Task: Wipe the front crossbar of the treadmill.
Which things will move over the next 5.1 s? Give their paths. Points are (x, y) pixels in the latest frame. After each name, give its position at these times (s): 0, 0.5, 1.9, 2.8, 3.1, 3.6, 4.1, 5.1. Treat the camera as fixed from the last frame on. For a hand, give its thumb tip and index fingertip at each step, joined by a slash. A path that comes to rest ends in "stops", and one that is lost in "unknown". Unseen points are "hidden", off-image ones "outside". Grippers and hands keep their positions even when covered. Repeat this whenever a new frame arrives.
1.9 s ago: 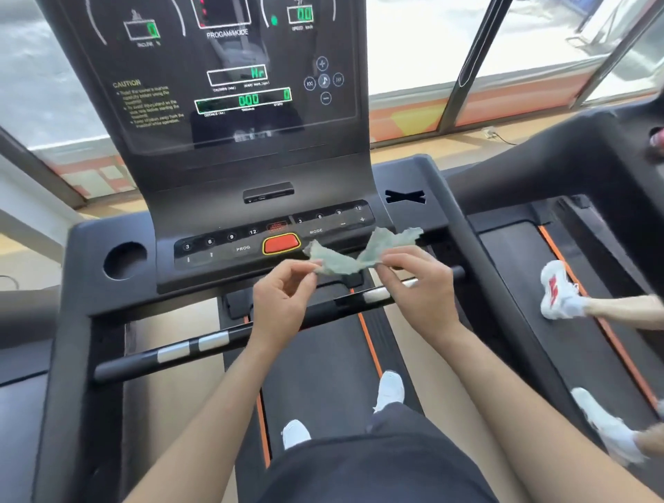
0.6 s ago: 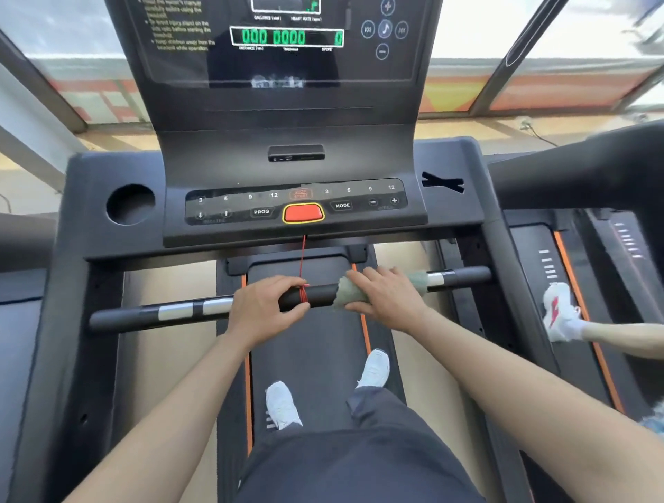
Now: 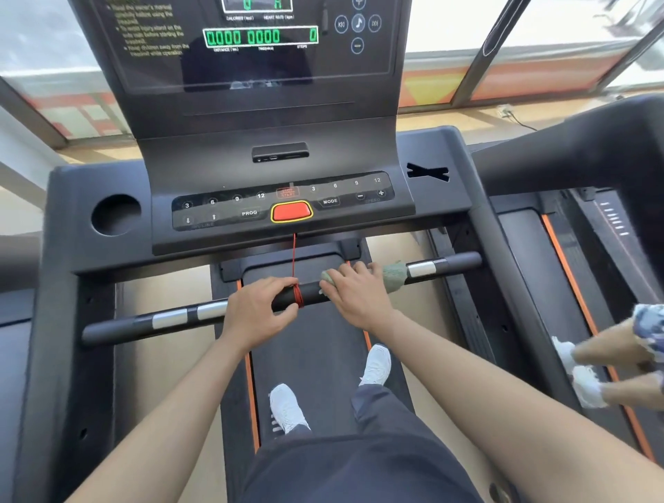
green cleaning cloth: (371, 277) (407, 269) (376, 276) (453, 279) (405, 289) (387, 287) (378, 288) (330, 296)
left hand: (293, 304)/(295, 281) (296, 296)/(297, 284) (303, 287)/(305, 281) stops
right hand: (325, 282)/(336, 282) (366, 279)/(370, 270) (337, 295)/(344, 275) (447, 266)/(471, 267) (462, 267)/(433, 266) (447, 280)/(412, 276) (437, 278)/(403, 272) (388, 292)/(362, 288)

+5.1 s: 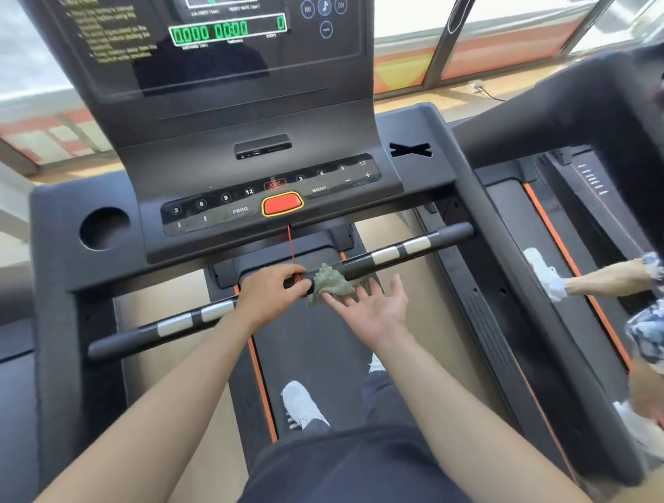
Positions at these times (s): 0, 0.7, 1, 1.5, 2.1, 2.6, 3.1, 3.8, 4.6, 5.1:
green cleaning cloth: (331, 282) (366, 286) (433, 263) (500, 205) (490, 222) (456, 226) (421, 240) (454, 159) (425, 138) (419, 122)
left hand: (306, 278)/(305, 270) (285, 281)/(288, 276) (305, 281)/(311, 270) (390, 260)/(387, 247) (467, 225)/(455, 218) (434, 224)/(428, 228) (390, 243)/(389, 243) (441, 125)/(441, 122) (433, 167)/(427, 142) (429, 118)/(419, 99)
right hand: (387, 270)/(362, 271) (409, 274)/(377, 274) (444, 255)/(436, 252) (494, 231)/(491, 219) (499, 236)/(507, 206) (469, 223)/(465, 219) (426, 249)/(424, 233) (488, 151)/(483, 152) (449, 167)/(445, 151) (430, 124)/(432, 104)

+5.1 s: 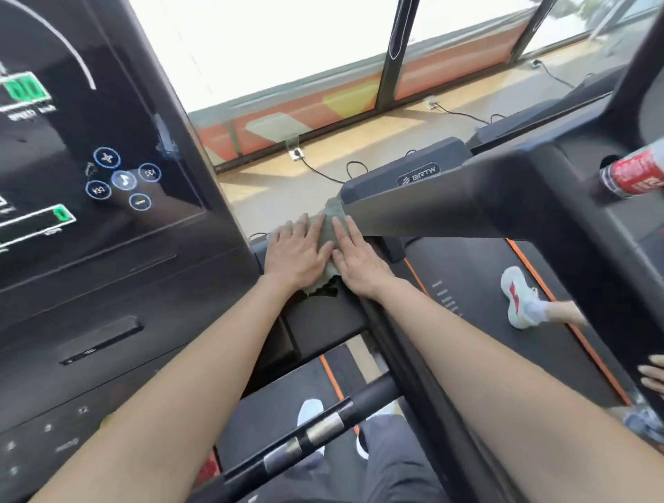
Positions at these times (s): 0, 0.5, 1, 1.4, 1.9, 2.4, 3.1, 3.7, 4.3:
green cleaning cloth: (322, 244) (322, 245) (350, 306) (350, 297) (369, 301) (401, 365) outside outside outside
left hand: (330, 241)/(319, 212) (333, 270)/(320, 232) (361, 352)/(343, 308) (356, 301)/(351, 262) (377, 293)/(382, 266) (388, 369)/(415, 336) outside/(498, 482) outside outside
right hand: (333, 249)/(335, 219) (339, 274)/(341, 238) (369, 353)/(374, 309) (356, 316)/(367, 275) (367, 314)/(389, 276) (396, 388)/(425, 339) outside/(511, 486) outside outside

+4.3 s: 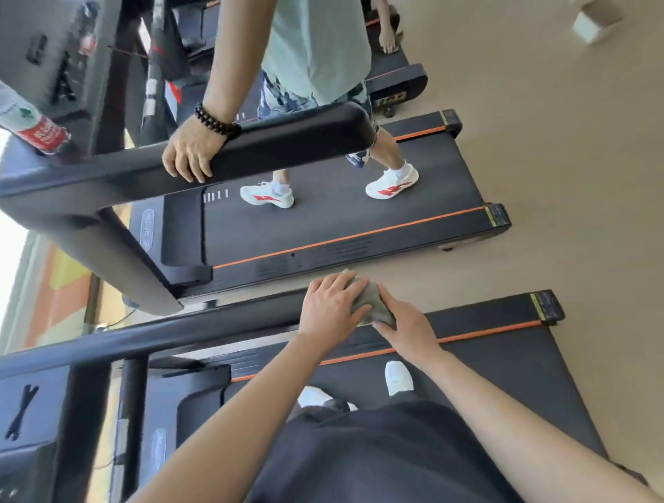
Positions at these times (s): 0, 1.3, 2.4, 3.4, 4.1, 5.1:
green cleaning cloth: (371, 303) (257, 315) (133, 343) (229, 331) (329, 309) (276, 324)
left hand: (367, 307)/(361, 284) (254, 327)/(240, 308) (176, 354)/(151, 355) (269, 332)/(256, 335) (367, 324)/(352, 314) (278, 335)/(256, 335)
right hand: (373, 324)/(377, 286) (265, 322)/(259, 291) (168, 348)/(128, 345) (261, 332)/(217, 327) (368, 306)/(324, 293) (294, 322)/(254, 314)

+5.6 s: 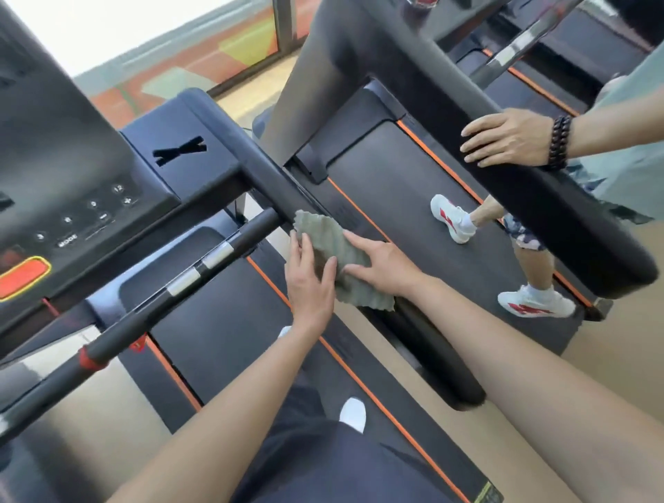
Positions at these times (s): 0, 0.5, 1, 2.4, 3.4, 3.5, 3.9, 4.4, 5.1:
green cleaning cloth: (337, 259) (334, 248) (320, 226) (462, 380) (427, 343) (412, 325) (358, 267) (326, 231) (269, 173)
left hand: (333, 259)/(306, 237) (321, 209)/(326, 214) (325, 215)/(320, 216) (463, 384)/(467, 362) (424, 333)/(420, 311) (406, 315)/(402, 293) (349, 258)/(351, 237) (316, 224)/(313, 199) (271, 150)/(258, 143)
right hand: (347, 267)/(345, 229) (351, 252)/(353, 240) (339, 226)/(339, 234) (485, 412)/(483, 386) (436, 338)/(428, 329) (419, 321)/(413, 314) (366, 266)/(360, 258) (330, 230)/(323, 217) (272, 168)/(270, 166)

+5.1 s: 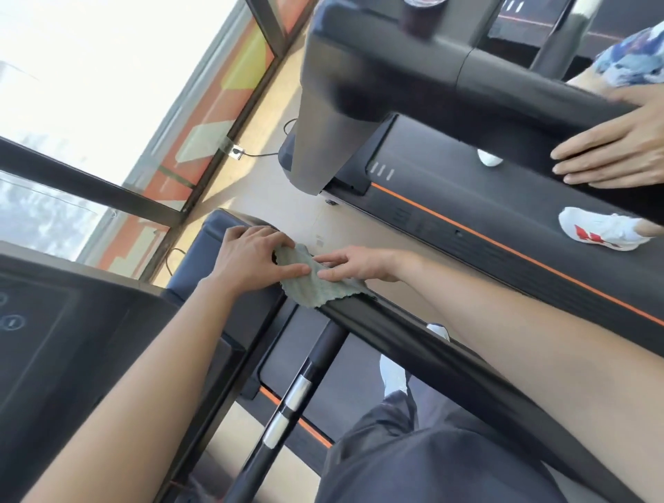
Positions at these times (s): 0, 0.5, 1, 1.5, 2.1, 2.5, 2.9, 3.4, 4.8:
green cleaning cloth: (316, 280) (358, 310) (435, 369) (567, 453) outside outside outside (600, 494) (525, 442)
left hand: (311, 265)/(294, 247) (351, 310)/(338, 276) (422, 387)/(411, 339) (558, 458)/(535, 417) outside outside outside (578, 478)/(595, 473) (478, 422)/(509, 417)
right hand: (319, 278)/(314, 262) (363, 318)/(350, 294) (447, 400)/(449, 343) (574, 493)/(597, 434) outside outside outside (578, 489)/(567, 409) (582, 489)/(574, 411)

